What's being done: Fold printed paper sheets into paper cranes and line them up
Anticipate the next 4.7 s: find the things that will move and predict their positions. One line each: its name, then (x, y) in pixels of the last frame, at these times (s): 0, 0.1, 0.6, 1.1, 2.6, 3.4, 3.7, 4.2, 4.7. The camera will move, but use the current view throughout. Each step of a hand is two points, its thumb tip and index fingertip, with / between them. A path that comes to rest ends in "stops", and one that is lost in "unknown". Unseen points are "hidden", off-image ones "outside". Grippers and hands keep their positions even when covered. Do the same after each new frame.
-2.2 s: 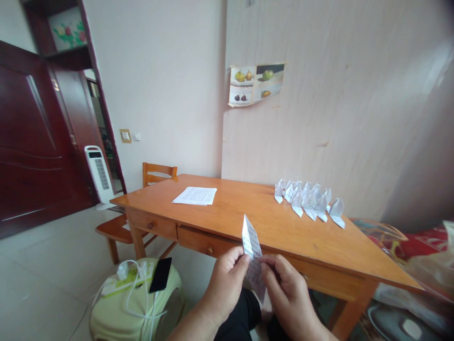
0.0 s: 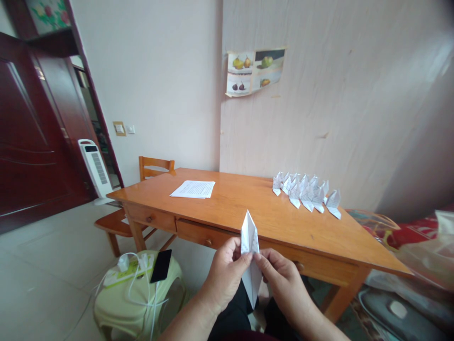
partly folded paper crane: (250, 257) (251, 258) (255, 257) (255, 250) (255, 243) (250, 258) (251, 257) (254, 253) (248, 241)
left hand: (255, 252)/(254, 249) (255, 253)/(255, 248) (246, 244)/(251, 247) (252, 251)/(247, 253) (254, 259)/(258, 254) (248, 245)/(249, 254) (248, 244)/(249, 254) (245, 242)/(247, 246) (255, 251)/(256, 246)
right hand: (258, 255)/(254, 264) (259, 254)/(255, 265) (264, 251)/(259, 265) (263, 250)/(259, 262) (260, 252)/(255, 260) (261, 252)/(258, 267) (261, 252)/(258, 267) (264, 249)/(261, 265) (254, 263)/(247, 247)

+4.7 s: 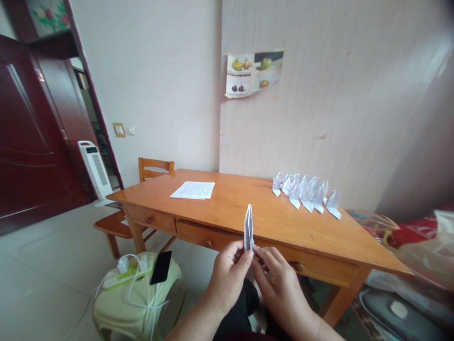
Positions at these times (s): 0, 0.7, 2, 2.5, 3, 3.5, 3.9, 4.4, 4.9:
partly folded paper crane: (248, 242) (249, 252) (254, 254) (252, 253) (253, 253) (253, 259) (250, 255) (243, 256) (232, 255)
left hand: (255, 252)/(256, 247) (245, 247)/(250, 248) (251, 249)/(255, 247) (254, 255)/(252, 249) (259, 259)/(258, 253) (251, 251)/(249, 247) (249, 251)/(246, 254) (241, 255)/(239, 259) (232, 253)/(232, 253)
right hand: (254, 264)/(247, 248) (263, 252)/(261, 257) (262, 252)/(265, 262) (260, 254)/(264, 260) (260, 251)/(260, 263) (261, 250)/(259, 262) (254, 258)/(254, 264) (250, 259)/(249, 266) (240, 264)/(236, 260)

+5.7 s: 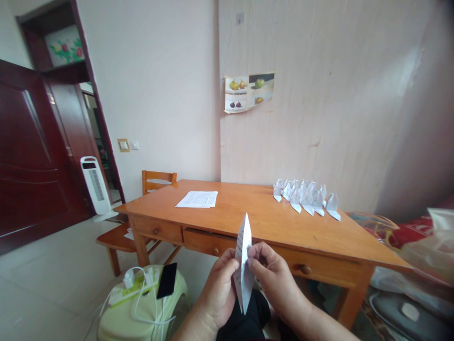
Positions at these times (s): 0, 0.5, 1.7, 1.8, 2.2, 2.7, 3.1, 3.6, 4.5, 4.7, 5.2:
partly folded paper crane: (244, 262) (242, 256) (245, 258) (245, 258) (247, 257) (245, 261) (245, 265) (241, 262) (228, 262) (226, 264) (231, 260)
left hand: (243, 259)/(244, 258) (245, 258)/(245, 255) (246, 258)/(247, 258) (246, 258)/(247, 258) (244, 256)/(245, 258) (242, 256)/(238, 264) (244, 259)/(243, 254) (242, 258)/(241, 258) (235, 273)/(235, 265) (234, 277)/(234, 266) (239, 276)/(240, 267)
right hand: (249, 259)/(250, 261) (246, 261)/(245, 260) (250, 258)/(252, 267) (251, 256)/(253, 264) (252, 257)/(252, 264) (250, 258)/(253, 269) (250, 259)/(252, 271) (246, 263)/(247, 271) (247, 279)/(243, 275) (245, 280)/(242, 274) (248, 279)/(245, 279)

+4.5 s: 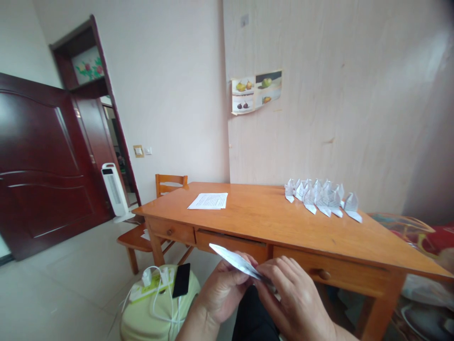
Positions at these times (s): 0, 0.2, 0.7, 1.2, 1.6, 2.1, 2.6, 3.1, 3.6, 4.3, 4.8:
partly folded paper crane: (241, 264) (240, 266) (245, 262) (258, 266) (257, 266) (258, 267) (263, 266) (266, 268) (265, 270) (272, 279) (262, 270)
left hand: (249, 275)/(249, 267) (248, 279)/(248, 268) (253, 278)/(254, 269) (258, 262)/(259, 261) (260, 265)/(256, 259) (263, 267)/(262, 264) (273, 272)/(275, 271) (276, 276)/(276, 280) (277, 277)/(278, 274) (279, 284)/(276, 293) (268, 271)/(269, 268)
right hand: (261, 282)/(257, 278) (260, 283)/(256, 276) (262, 281)/(260, 282) (265, 267)/(264, 275) (266, 271)/(263, 276) (266, 275)/(268, 284) (264, 270)/(259, 273) (273, 253)/(267, 258) (262, 276)/(257, 273) (276, 239)/(272, 242) (264, 263)/(265, 269)

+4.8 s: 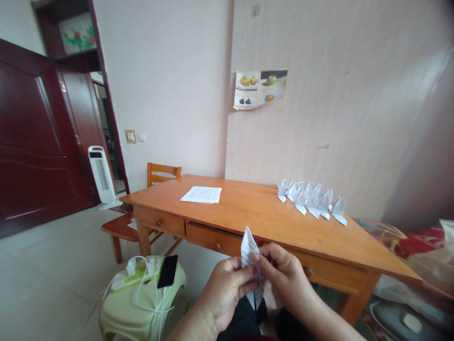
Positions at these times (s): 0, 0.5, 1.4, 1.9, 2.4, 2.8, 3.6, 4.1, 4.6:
partly folded paper crane: (252, 265) (249, 273) (243, 263) (231, 252) (243, 260) (234, 251) (239, 260) (243, 265) (251, 274)
left hand: (258, 266)/(259, 264) (255, 261)/(257, 260) (247, 253)/(247, 250) (234, 241)/(231, 239) (245, 249)/(245, 250) (235, 241)/(234, 241) (241, 250)/(243, 247) (240, 248)/(241, 247) (232, 249)/(226, 234)
right hand: (255, 259)/(255, 265) (256, 251)/(258, 269) (245, 268)/(251, 283) (242, 286)/(248, 295) (238, 270)/(237, 279) (236, 281)/(237, 290) (242, 260)/(243, 278) (245, 266)/(246, 281) (258, 282)/(272, 292)

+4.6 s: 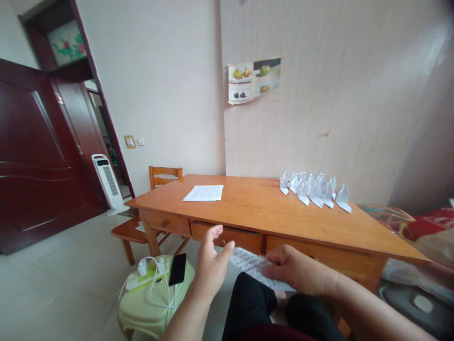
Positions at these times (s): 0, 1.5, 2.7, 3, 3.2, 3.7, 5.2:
partly folded paper crane: (255, 266) (250, 251) (254, 258) (254, 259) (253, 259) (257, 261) (259, 270)
left hand: (236, 243)/(228, 230) (251, 250)/(250, 248) (252, 254)/(251, 261) (252, 253)/(252, 261) (251, 253)/(252, 261) (255, 258)/(254, 259) (259, 253)/(265, 256)
right hand: (262, 273)/(277, 282) (254, 247)/(259, 261) (260, 255)/(267, 270) (260, 256)/(269, 272) (258, 256)/(262, 267) (258, 258)/(262, 271) (261, 249)/(264, 259)

